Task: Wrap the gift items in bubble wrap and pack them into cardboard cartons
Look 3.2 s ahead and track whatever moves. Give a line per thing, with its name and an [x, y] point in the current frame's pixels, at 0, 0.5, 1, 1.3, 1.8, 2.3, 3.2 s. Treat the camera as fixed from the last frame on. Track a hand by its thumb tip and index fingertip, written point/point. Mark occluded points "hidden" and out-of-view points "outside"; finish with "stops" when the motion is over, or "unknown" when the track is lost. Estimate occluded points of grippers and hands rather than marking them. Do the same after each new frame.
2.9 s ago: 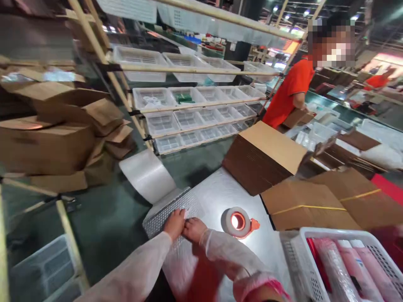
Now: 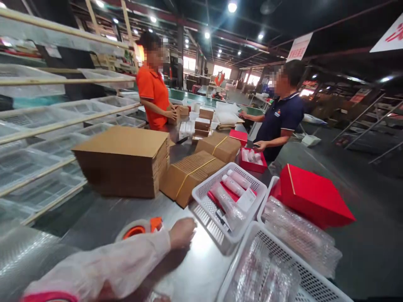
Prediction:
pink bottle: [232, 186] [232, 183] [133, 242] [115, 300] outside outside outside
bubble wrap sheet: [22, 260] [54, 296] outside outside outside outside outside
left hand: [198, 228]/[198, 229] [239, 185]/[240, 187] [129, 261]/[134, 234] outside/[105, 292] outside outside outside

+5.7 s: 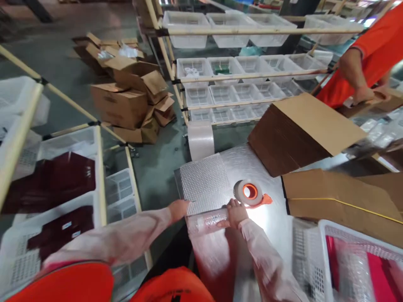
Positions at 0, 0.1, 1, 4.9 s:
pink bottle: [208, 222] [210, 223] [209, 226] [246, 234]
pink craft knife: hidden [168, 214] [200, 181] [200, 181]
orange tape dispenser with tape roll: [251, 193] [251, 193] [251, 193] [220, 226]
right hand: [222, 222]/[228, 206] [221, 223]/[228, 206] [224, 227]/[221, 218] [243, 219]/[246, 219]

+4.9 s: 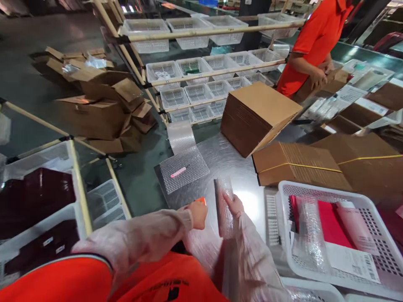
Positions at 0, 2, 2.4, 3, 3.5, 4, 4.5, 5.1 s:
pink bottle: [224, 207] [317, 219] stops
pink bottle: [358, 227] hidden [199, 193] [189, 163] [208, 199] [203, 204] [200, 203] [195, 203]
bubble wrap sheet: [184, 169] [184, 169] [184, 169] [181, 163] [188, 180] [193, 189] [193, 186] [187, 174]
pink craft knife: [179, 172] [179, 172] [179, 172] [179, 172] [179, 172] [179, 172] [212, 221] hidden
orange tape dispenser with tape roll: [200, 204] [238, 176] stops
left hand: [201, 226]/[203, 216] [203, 225]/[206, 221] [198, 186]/[200, 179] [186, 169]/[186, 157] [205, 208]/[205, 191] [206, 211]/[206, 193] [206, 226]/[210, 223] unknown

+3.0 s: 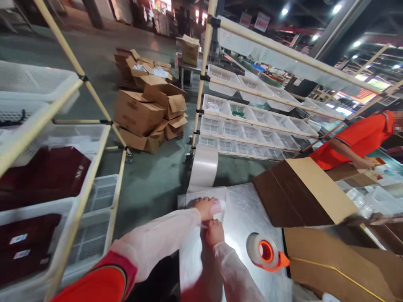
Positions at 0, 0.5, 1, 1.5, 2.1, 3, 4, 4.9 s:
pink bottle: [213, 207] [225, 271] [216, 275] [212, 271] [205, 267] [212, 257] [213, 243] [209, 235]
bubble wrap sheet: [205, 204] [208, 231] [207, 245] [212, 243] [211, 226] [210, 215] [210, 211] [208, 205]
pink craft knife: [203, 217] [203, 217] [203, 217] outside hidden [206, 240] [190, 243] hidden
left hand: [211, 216]/[213, 199] [224, 291]/[223, 256] [220, 292]/[224, 261] outside unknown
right hand: [210, 229]/[207, 226] outside outside outside [218, 257]/[216, 256] [222, 256]/[222, 248] [221, 240]/[218, 231] [222, 245]/[218, 225]

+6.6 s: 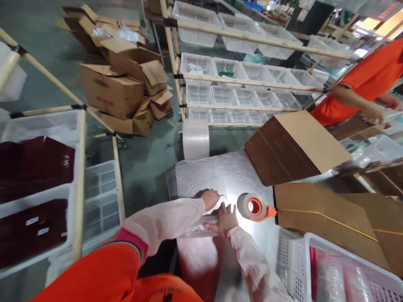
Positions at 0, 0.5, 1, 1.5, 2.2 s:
pink bottle: [203, 226] [200, 226] [202, 230] [214, 235] hidden
pink craft knife: [219, 195] [202, 185] [197, 185] stops
left hand: [215, 199]/[215, 201] [200, 185]/[200, 187] [212, 216]/[214, 211] [204, 242]/[214, 232] [259, 226]/[266, 213]
right hand: [208, 223]/[217, 208] [207, 224]/[218, 209] [209, 232]/[223, 221] [222, 235]/[233, 230] [203, 258]/[206, 249]

